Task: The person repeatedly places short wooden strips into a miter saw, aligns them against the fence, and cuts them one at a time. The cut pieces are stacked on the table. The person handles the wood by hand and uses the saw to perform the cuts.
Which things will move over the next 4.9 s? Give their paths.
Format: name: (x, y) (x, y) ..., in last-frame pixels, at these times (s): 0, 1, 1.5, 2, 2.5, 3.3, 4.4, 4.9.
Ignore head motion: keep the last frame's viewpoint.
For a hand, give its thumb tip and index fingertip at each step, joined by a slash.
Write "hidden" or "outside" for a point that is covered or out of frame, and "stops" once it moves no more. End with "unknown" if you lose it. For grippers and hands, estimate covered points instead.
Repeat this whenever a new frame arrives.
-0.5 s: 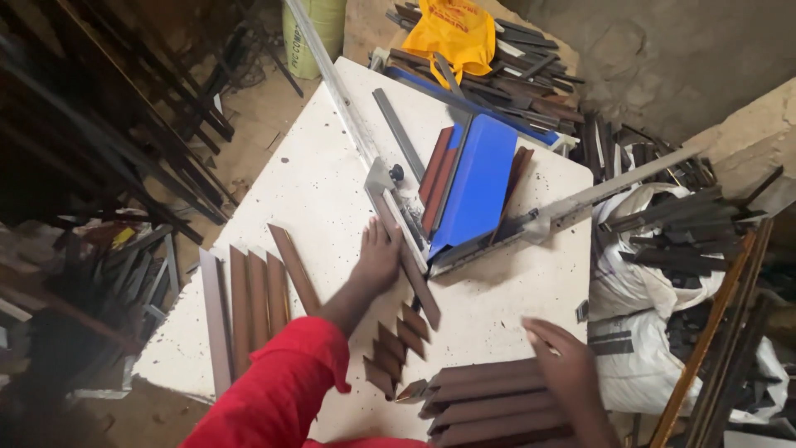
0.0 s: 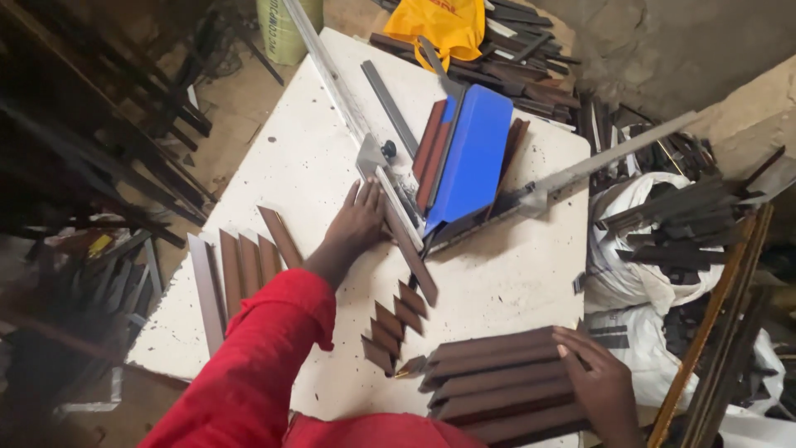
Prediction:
brown mitered wooden strip: (402, 239) (287, 323) (276, 298) stops
brown mitered wooden strip: (495, 343) (487, 346) (394, 275) (400, 249) (399, 242) (291, 284) stops
brown mitered wooden strip: (498, 360) (498, 360) (498, 360) (498, 360) (498, 360) (414, 292) (396, 246) (375, 261)
left hand: (394, 242)/(378, 190) (344, 295)/(333, 270) (399, 280)/(387, 247) (401, 256)/(384, 203) (398, 244)/(385, 196) (366, 313)/(360, 284) (392, 248)/(383, 202) (385, 247)/(375, 227)
right hand: (563, 351)/(559, 335) (537, 331)/(534, 318) (463, 302)/(463, 288) (570, 354)/(570, 340) (553, 353)/(548, 329) (461, 317)/(465, 294) (565, 355)/(569, 336) (538, 351)/(529, 329)

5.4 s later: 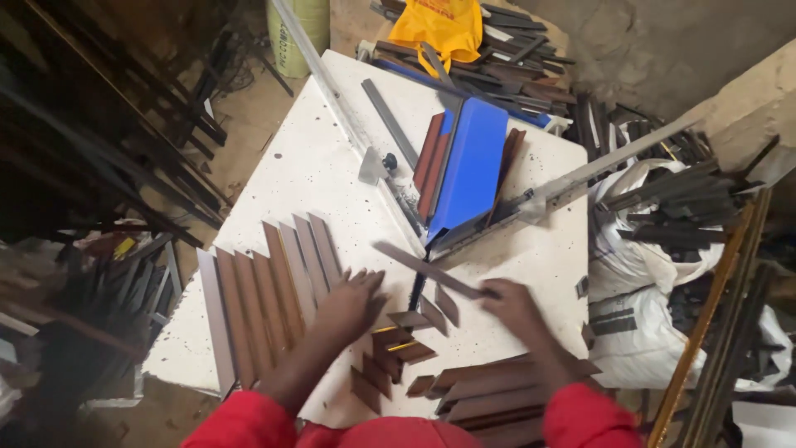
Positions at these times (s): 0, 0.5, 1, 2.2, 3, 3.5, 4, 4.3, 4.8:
brown mitered wooden strip: (430, 270) (400, 253) (401, 238) (336, 239) stops
brown mitered wooden strip: (500, 370) (500, 370) (500, 370) (414, 275) (408, 241) (402, 232) (359, 265) (353, 249) (353, 249)
brown mitered wooden strip: hidden hidden (501, 369) (501, 369) (501, 369) (496, 359) (477, 292) (402, 261) (403, 239)
left hand: (386, 296)/(383, 270) (384, 245)/(386, 215) (403, 247)/(389, 198) (399, 292)/(393, 257) (406, 251)/(392, 200) (398, 249)/(391, 200) (368, 283)/(365, 259) (400, 277)/(392, 245) (397, 243)/(394, 206)
right hand: (481, 304)/(481, 287) (535, 351)/(533, 338) (557, 352)/(555, 337) (456, 293)/(456, 284) (566, 342)/(565, 329) (546, 375)/(537, 346) (525, 317)/(529, 312) (451, 292)/(450, 281) (551, 344)/(549, 332)

